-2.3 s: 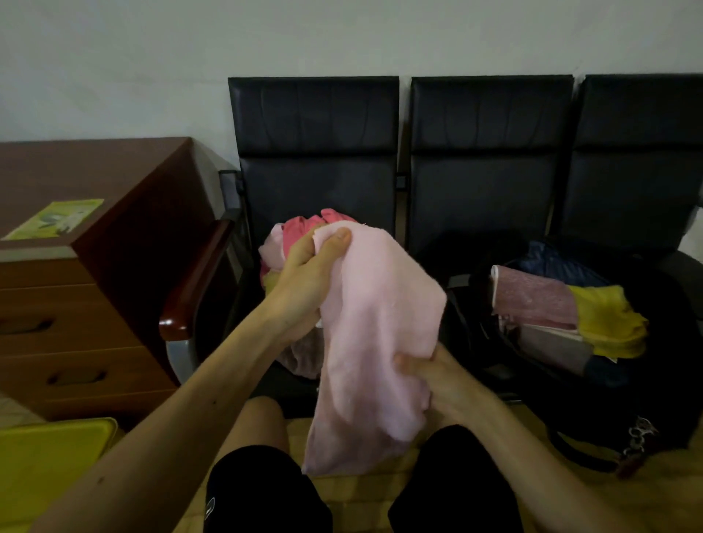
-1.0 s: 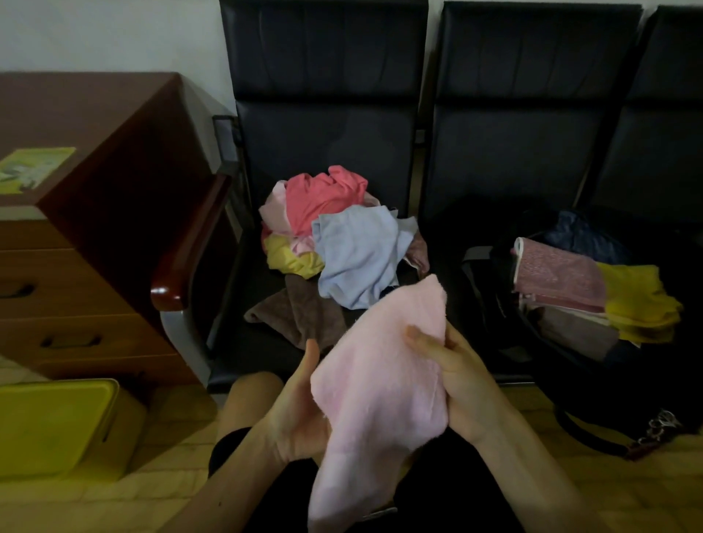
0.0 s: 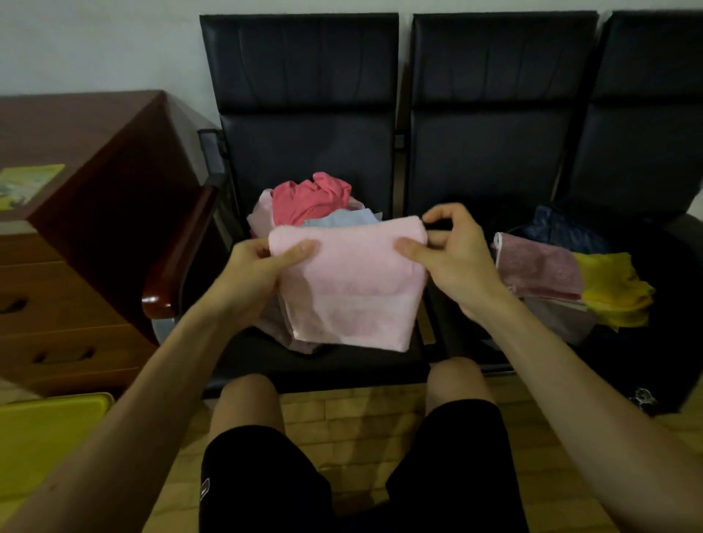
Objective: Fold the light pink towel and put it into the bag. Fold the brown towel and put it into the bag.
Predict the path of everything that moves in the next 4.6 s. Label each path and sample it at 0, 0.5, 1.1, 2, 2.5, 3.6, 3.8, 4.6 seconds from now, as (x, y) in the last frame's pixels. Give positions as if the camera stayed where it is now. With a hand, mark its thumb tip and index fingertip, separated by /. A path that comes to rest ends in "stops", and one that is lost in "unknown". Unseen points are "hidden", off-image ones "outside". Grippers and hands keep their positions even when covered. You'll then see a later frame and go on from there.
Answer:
light pink towel: (349, 284) (341, 258) (402, 291) (554, 343) (624, 305) (621, 277) stops
brown towel: (280, 330) (280, 330) (280, 330) (280, 330) (280, 330) (280, 330) (280, 330) (285, 306)
left hand: (312, 245)/(309, 246) (290, 210)/(290, 202) (360, 211)/(359, 209) (493, 328)/(498, 338) (593, 292)/(583, 270) (544, 216)/(548, 211) (438, 239)/(440, 237) (334, 336)/(327, 335)
right hand: (397, 244)/(420, 219) (391, 220)/(394, 204) (475, 235)/(454, 235) (608, 299)/(588, 291) (655, 289)/(653, 292) (583, 235)/(582, 231) (467, 269)/(468, 259) (330, 336)/(330, 338)

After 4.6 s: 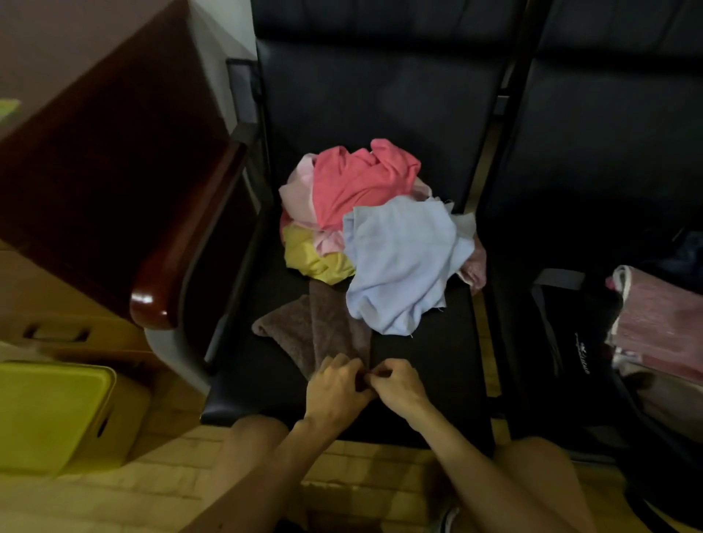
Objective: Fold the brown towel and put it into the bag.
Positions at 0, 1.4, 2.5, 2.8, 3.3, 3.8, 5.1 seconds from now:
brown towel: (315, 330) (362, 420) (430, 450) (550, 444) (458, 445) (464, 418) (395, 497)
left hand: (373, 379)/(364, 372) (418, 442)/(451, 512) outside (422, 499)/(477, 461) (300, 371)/(315, 368) (308, 374)/(320, 382) (412, 450)/(420, 439)
right hand: (368, 377)/(367, 377) outside/(469, 463) outside/(609, 494) outside outside/(668, 516) (663, 388)/(621, 430) (424, 463)/(423, 462)

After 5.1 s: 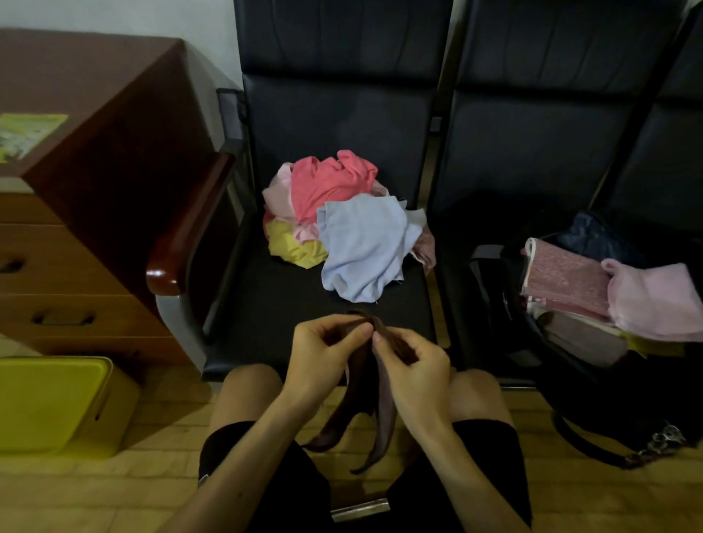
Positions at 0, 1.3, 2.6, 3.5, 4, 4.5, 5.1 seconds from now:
brown towel: (362, 390) (362, 361) (381, 370) (377, 397) (429, 287) (414, 323) (412, 392)
left hand: (367, 327)/(372, 321) (355, 319)/(366, 310) (308, 283)/(363, 302) (355, 372)/(366, 367) (364, 255)/(432, 264) (378, 260)/(423, 267) (412, 392)/(409, 371)
right hand: (375, 337)/(374, 331) (390, 351)/(397, 322) (391, 362)/(389, 348) (409, 389)/(400, 367) (507, 271)/(509, 277) (502, 308)/(449, 305) (443, 375)/(439, 370)

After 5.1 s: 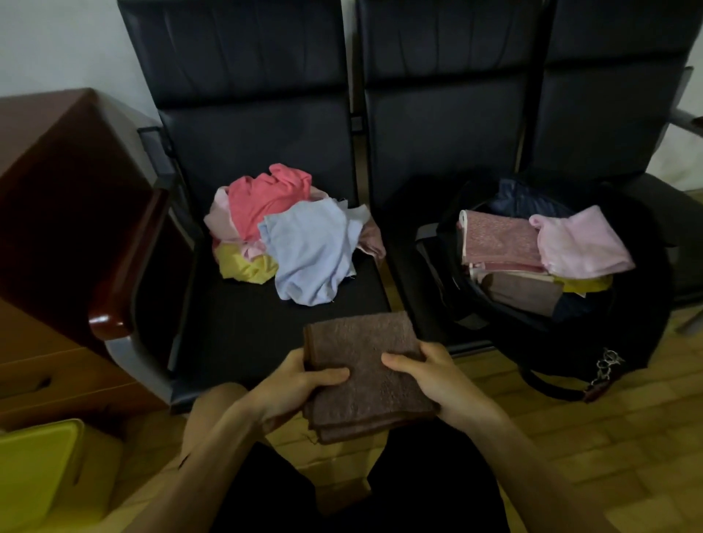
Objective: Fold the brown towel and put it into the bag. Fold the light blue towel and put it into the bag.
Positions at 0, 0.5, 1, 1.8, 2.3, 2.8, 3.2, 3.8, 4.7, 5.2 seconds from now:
brown towel: (366, 374) (353, 379) (364, 391) (523, 310) (524, 294) (523, 281) (527, 292) stops
light blue towel: (311, 247) (311, 247) (311, 247) (311, 247) (311, 247) (311, 247) (311, 247) (287, 208) (216, 169) (207, 356)
left hand: (350, 371)/(352, 354) (332, 372)/(341, 362) (320, 385)/(336, 372) (498, 316)/(497, 299) (507, 296)/(503, 283) (502, 285)/(492, 270) (413, 259)/(414, 257) (315, 303)/(314, 297) (278, 146)/(276, 154) outside/(250, 17)
right hand: (373, 348)/(377, 346) (380, 367)/(373, 357) (389, 367)/(384, 370) (545, 320)/(548, 302) (544, 301)/(550, 289) (547, 298)/(552, 276) (449, 273)/(445, 264) (324, 302)/(328, 295) (297, 159)/(295, 163) (311, 210)/(317, 191)

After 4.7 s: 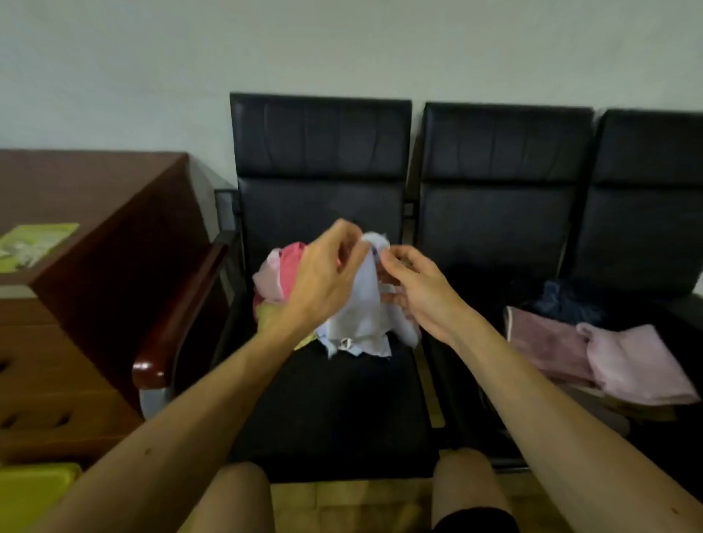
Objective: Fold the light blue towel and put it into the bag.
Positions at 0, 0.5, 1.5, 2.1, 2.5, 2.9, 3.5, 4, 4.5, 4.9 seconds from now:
light blue towel: (362, 297) (351, 370) (458, 418) (425, 346) (375, 389) (376, 379) (381, 403) (415, 386) (371, 413) (363, 441)
left hand: (364, 244)/(361, 250) (398, 152)/(392, 164) (501, 312)/(466, 231) (338, 298)/(346, 319) (415, 254)/(406, 257) (409, 309)/(419, 290) (386, 343)/(393, 320) (261, 333)/(277, 340) (283, 319)/(300, 336) (251, 342)/(264, 357)
right hand: (378, 257)/(373, 258) (420, 330)/(422, 309) (459, 217)/(486, 244) (534, 206)/(546, 247) (410, 319)/(415, 234) (397, 254)/(395, 264) (425, 290)/(431, 295) (542, 233)/(550, 204) (515, 343)/(500, 339) (503, 379)/(504, 362)

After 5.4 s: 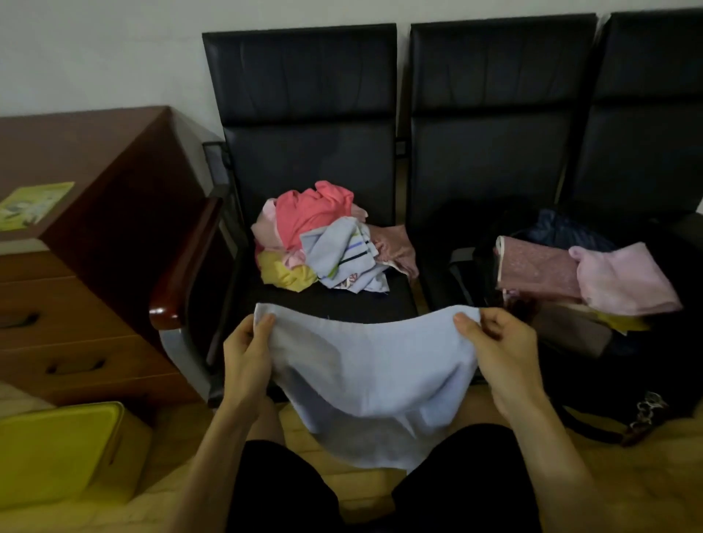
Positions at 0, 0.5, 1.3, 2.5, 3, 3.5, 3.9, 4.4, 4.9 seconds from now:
light blue towel: (371, 379) (362, 399) (355, 408) (378, 310) (370, 301) (352, 326) (374, 335) (371, 351) (379, 343)
left hand: (272, 310)/(283, 320) (347, 336)/(360, 344) (369, 340)/(365, 326) (292, 205)/(314, 207) (348, 213)/(367, 215) (318, 220)/(337, 226) (291, 257)/(302, 262) (324, 297)/(308, 313) (355, 366)/(362, 383)
right hand: (458, 314)/(461, 316) (384, 343)/(388, 344) (375, 339)/(349, 337) (407, 199)/(403, 205) (419, 211)/(409, 222) (359, 361)/(355, 358) (409, 305)/(373, 309) (405, 262)/(372, 264) (438, 253)/(405, 258)

